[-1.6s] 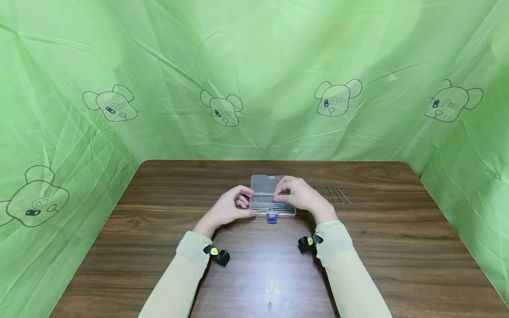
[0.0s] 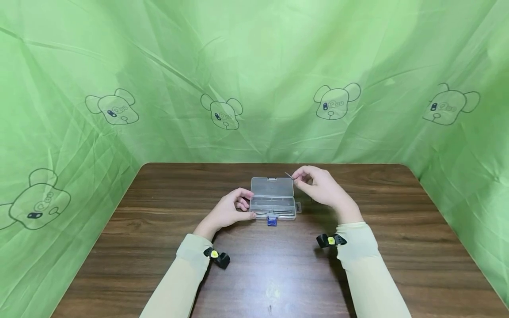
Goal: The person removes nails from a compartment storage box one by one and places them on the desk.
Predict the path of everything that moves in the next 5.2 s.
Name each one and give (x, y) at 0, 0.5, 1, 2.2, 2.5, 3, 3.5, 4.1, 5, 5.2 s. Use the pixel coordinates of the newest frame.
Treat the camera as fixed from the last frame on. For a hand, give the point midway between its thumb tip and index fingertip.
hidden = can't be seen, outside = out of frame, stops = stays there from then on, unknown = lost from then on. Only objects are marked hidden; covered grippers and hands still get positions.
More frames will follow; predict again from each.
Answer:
thin metal nail: (291, 177) (323, 173) (350, 177) (351, 195) stops
right hand: (295, 181) (325, 177) (352, 182) (353, 198) (353, 198) (353, 198) (354, 198) (356, 193) (296, 199) (281, 202)

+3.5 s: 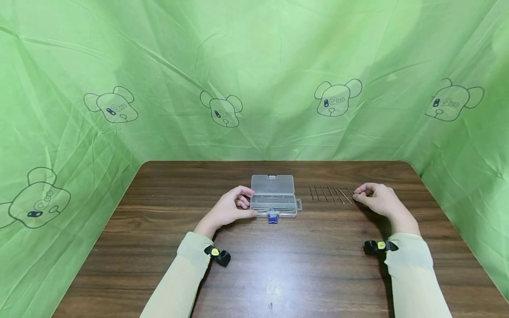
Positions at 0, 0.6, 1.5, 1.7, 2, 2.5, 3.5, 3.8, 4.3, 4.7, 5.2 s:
right hand: (356, 195) (357, 190) (297, 197) (281, 200) (263, 204) (258, 212) stops

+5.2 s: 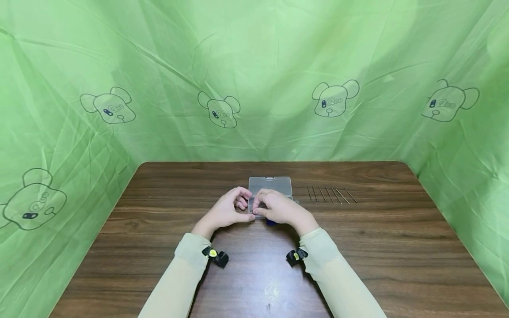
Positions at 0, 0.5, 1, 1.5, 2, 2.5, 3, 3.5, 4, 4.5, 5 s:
thin metal nail: hidden (256, 203) (268, 189) (285, 179) (325, 171) (351, 177) (360, 192) stops
right hand: (253, 213) (256, 206) (268, 192) (287, 181) (327, 173) (352, 179) (361, 191) stops

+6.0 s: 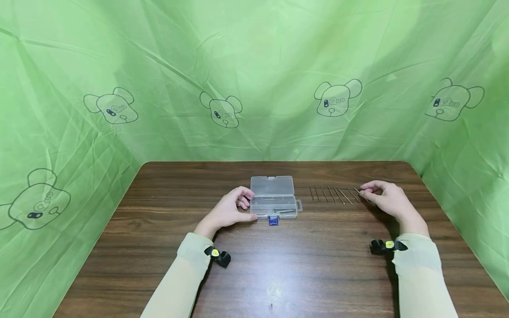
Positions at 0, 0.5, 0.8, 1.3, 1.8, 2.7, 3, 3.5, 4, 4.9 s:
right hand: (361, 191) (348, 184) (327, 185) (288, 201) (268, 204) (258, 212) (260, 214) (260, 213) (260, 216) (256, 217)

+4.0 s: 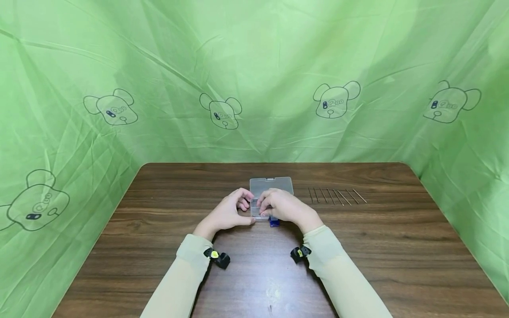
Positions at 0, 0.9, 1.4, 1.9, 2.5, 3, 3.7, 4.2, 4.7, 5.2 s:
thin metal nail: hidden hidden (256, 206) (265, 188) (298, 184) (320, 193) (317, 209) (315, 213) stops
right hand: (260, 217) (256, 218) (256, 209) (264, 192) (298, 187) (320, 194) (318, 211) (318, 215) stops

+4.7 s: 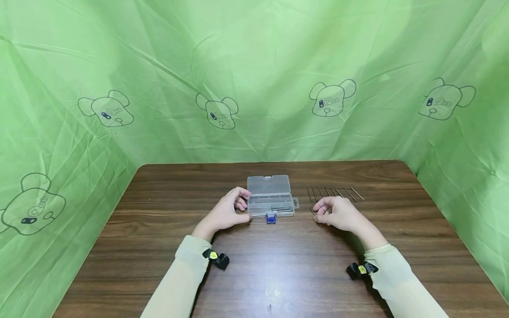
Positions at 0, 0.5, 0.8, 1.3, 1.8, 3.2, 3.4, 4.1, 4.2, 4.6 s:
right hand: (315, 216) (315, 216) (315, 209) (294, 196) (269, 193) (253, 212) (253, 213) (253, 212) (254, 212) (256, 204)

